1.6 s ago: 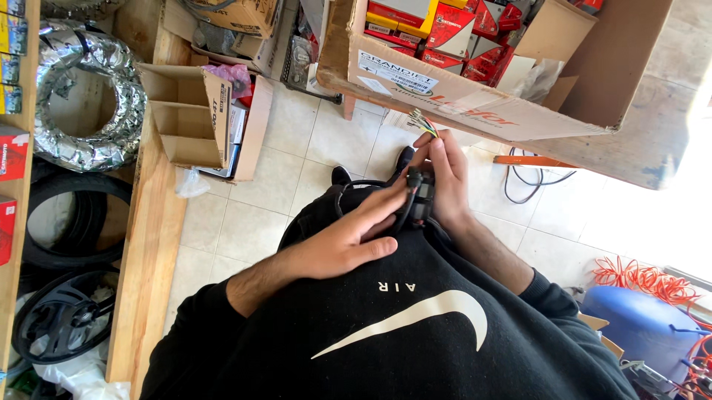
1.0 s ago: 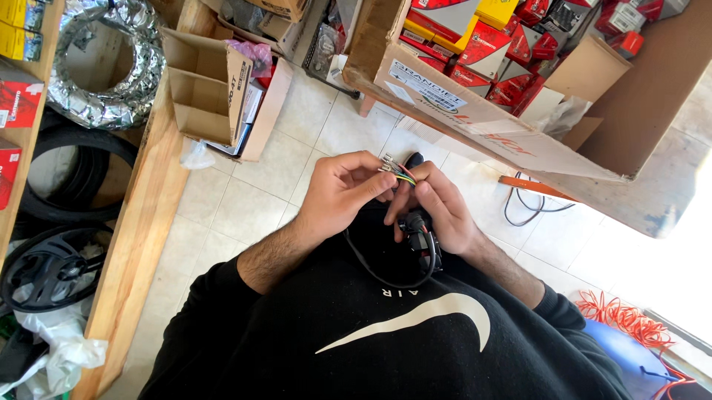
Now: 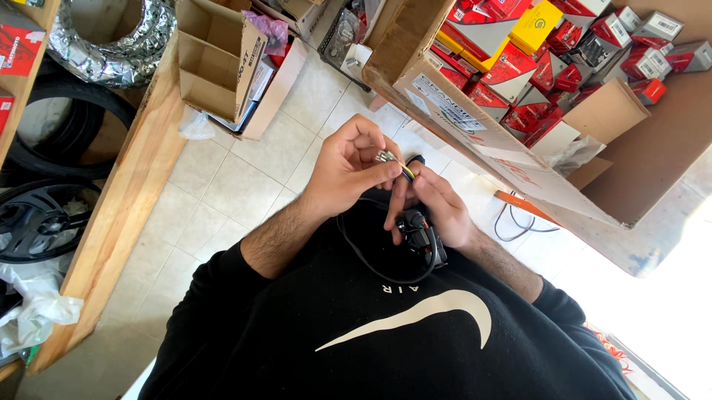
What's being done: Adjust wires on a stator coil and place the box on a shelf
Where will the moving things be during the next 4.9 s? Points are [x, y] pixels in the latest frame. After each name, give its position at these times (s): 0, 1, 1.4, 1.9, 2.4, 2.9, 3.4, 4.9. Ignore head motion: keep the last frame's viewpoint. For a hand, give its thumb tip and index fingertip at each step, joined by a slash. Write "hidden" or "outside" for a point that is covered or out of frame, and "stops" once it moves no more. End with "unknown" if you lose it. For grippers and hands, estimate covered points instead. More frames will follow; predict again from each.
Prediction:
black stator coil with wires: [421, 237] [411, 244] [412, 248] [414, 248] [412, 245] [407, 242] [405, 241] [397, 236]
left hand: [401, 171]/[387, 147] [401, 196]/[385, 157] [397, 201]/[385, 187] [387, 196]/[393, 189] [385, 195]/[386, 189] [389, 199]/[395, 177] [391, 191]/[392, 179] [363, 173]/[369, 171]
right hand: [418, 179]/[400, 194] [417, 194]/[413, 187] [420, 194]/[413, 189] [416, 197]/[408, 193] [419, 194]/[413, 186] [407, 193]/[404, 186] [406, 196]/[399, 186] [393, 190]/[385, 187]

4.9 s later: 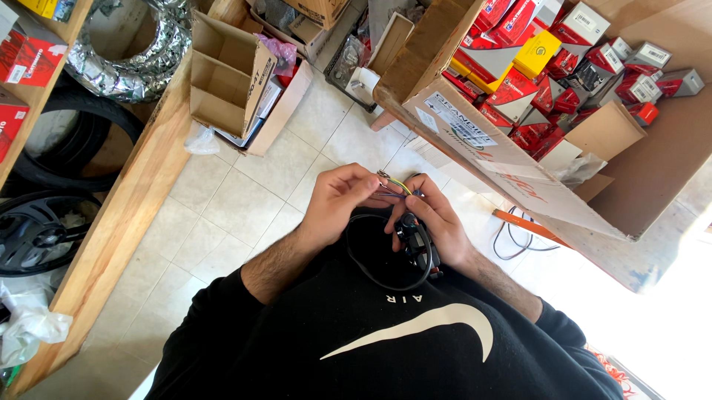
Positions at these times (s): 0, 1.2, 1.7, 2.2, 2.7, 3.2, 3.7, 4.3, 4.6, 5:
left hand: [384, 183]/[389, 182] [388, 203]/[390, 189] [377, 194]/[388, 194] [383, 211]/[383, 205] [392, 193]/[388, 185] [395, 190]/[387, 198] [379, 187]/[368, 200] [391, 195]/[391, 190] [398, 186]/[404, 178] [404, 178]/[405, 177]

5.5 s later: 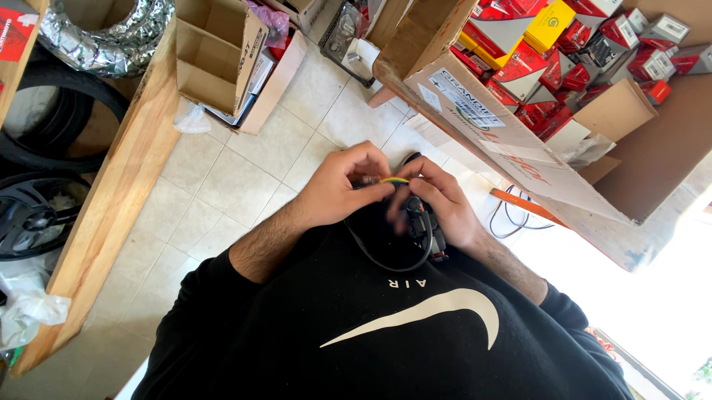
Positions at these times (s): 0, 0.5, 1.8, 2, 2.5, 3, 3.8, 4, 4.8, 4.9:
black stator coil with wires: [423, 228] [419, 188] [398, 155] [406, 161] [405, 157] [388, 146] [364, 139] [370, 141] [374, 149] [374, 149]
left hand: [396, 193]/[392, 178] [376, 199]/[358, 189] [406, 165]/[389, 128] [407, 169]/[370, 111] [392, 142]/[398, 127] [393, 148]/[398, 121] [361, 130]/[363, 94] [372, 140]/[370, 103] [372, 140]/[376, 116] [368, 139]/[372, 115]
right hand: [413, 181]/[398, 183] [439, 144]/[413, 156] [409, 159]/[400, 140] [414, 161]/[409, 143] [415, 154]/[417, 137] [405, 143]/[412, 122] [423, 158]/[407, 164] [426, 147]/[413, 157] [402, 182]/[402, 150] [401, 180]/[402, 144]

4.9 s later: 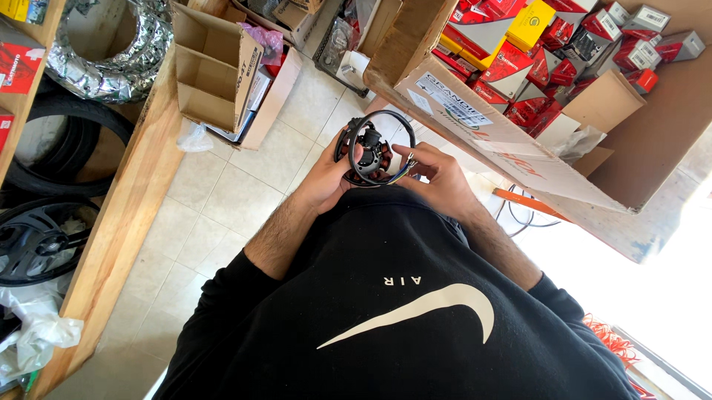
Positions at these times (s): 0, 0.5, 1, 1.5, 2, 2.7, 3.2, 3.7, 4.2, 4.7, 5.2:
black stator coil with wires: [368, 154] [378, 167] [379, 181] [384, 174] [366, 144] [371, 151] [391, 172] [431, 173] [556, 214] [703, 215] [659, 192]
clear plastic bag: [581, 143] [581, 143] [581, 143] [581, 143] [581, 143] [581, 143] [581, 143] [581, 143] [581, 143] [581, 143] [672, 107]
left hand: [362, 145]/[364, 123] [378, 162]/[379, 134] [350, 139]/[390, 146] [366, 156]/[380, 134] [353, 134]/[348, 115] [353, 138]/[350, 120] [387, 165]/[386, 136] [438, 190]/[432, 146] [535, 204]/[558, 159] [549, 151]/[538, 151] [656, 79]/[640, 94]
right hand: [396, 183]/[395, 147] [410, 165]/[395, 146] [398, 158]/[402, 149] [376, 201]/[379, 136] [394, 175]/[389, 172] [415, 157]/[400, 160] [428, 159]/[428, 147] [409, 181]/[443, 150] [567, 221]/[553, 176] outside/[693, 181] [645, 207]/[645, 158]

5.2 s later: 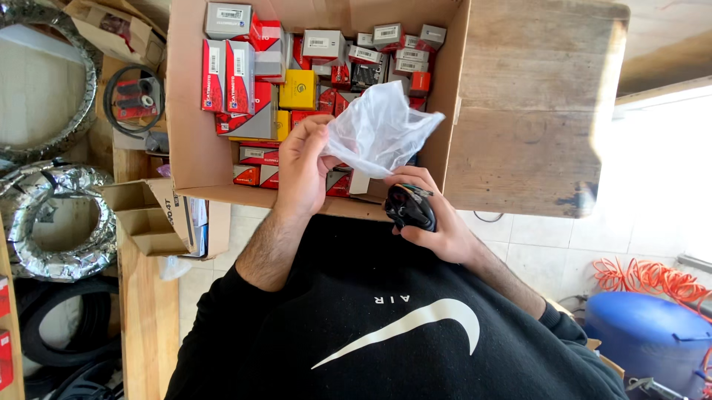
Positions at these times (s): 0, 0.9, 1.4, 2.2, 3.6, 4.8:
black stator coil with wires: [409, 209] [398, 228] [336, 271] [284, 341] [374, 328] [358, 290]
clear plastic bag: [380, 131] [349, 173] [276, 224] [280, 271] [355, 288] [366, 282]
left hand: [330, 130]/[331, 144] [315, 189]/[319, 171] [195, 215]/[193, 199] [271, 260]/[270, 259] [341, 336]/[338, 334] [364, 325]/[362, 323]
right hand: [397, 232]/[387, 182] [403, 256]/[383, 191] [329, 311]/[326, 230] [273, 352]/[272, 310] [375, 330]/[381, 304] [353, 286]/[365, 264]

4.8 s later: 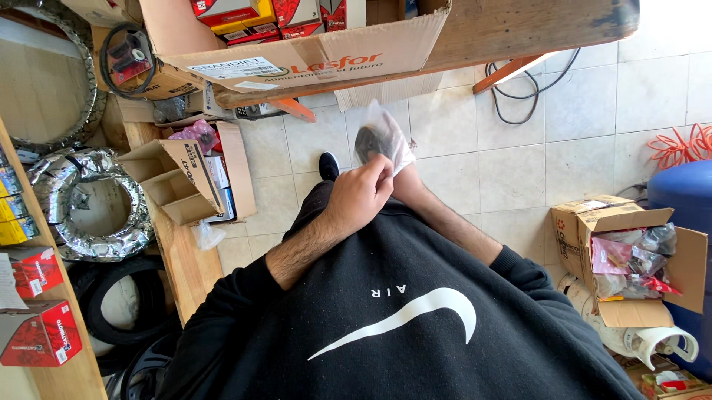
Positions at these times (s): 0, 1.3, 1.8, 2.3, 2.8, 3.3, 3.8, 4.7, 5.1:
black stator coil with wires: [376, 146] [335, 162] [321, 156] [280, 169] [259, 184] [261, 178] [301, 176] outside outside
clear plastic bag: [383, 136] [351, 163] [336, 153] [279, 169] [257, 184] [262, 176] [302, 174] outside outside
left hand: [389, 175]/[387, 172] [348, 163]/[340, 146] [321, 150]/[309, 134] [291, 169]/[280, 150] [234, 167]/[272, 163] [244, 184]/[248, 173] [278, 198]/[280, 184] [371, 18]/outside outside
right hand: [370, 142]/[377, 114] [388, 152]/[373, 147] [380, 158]/[381, 159] [280, 173]/[284, 129] [241, 200]/[248, 166] [252, 195]/[289, 145] [319, 165]/[331, 143] outside outside

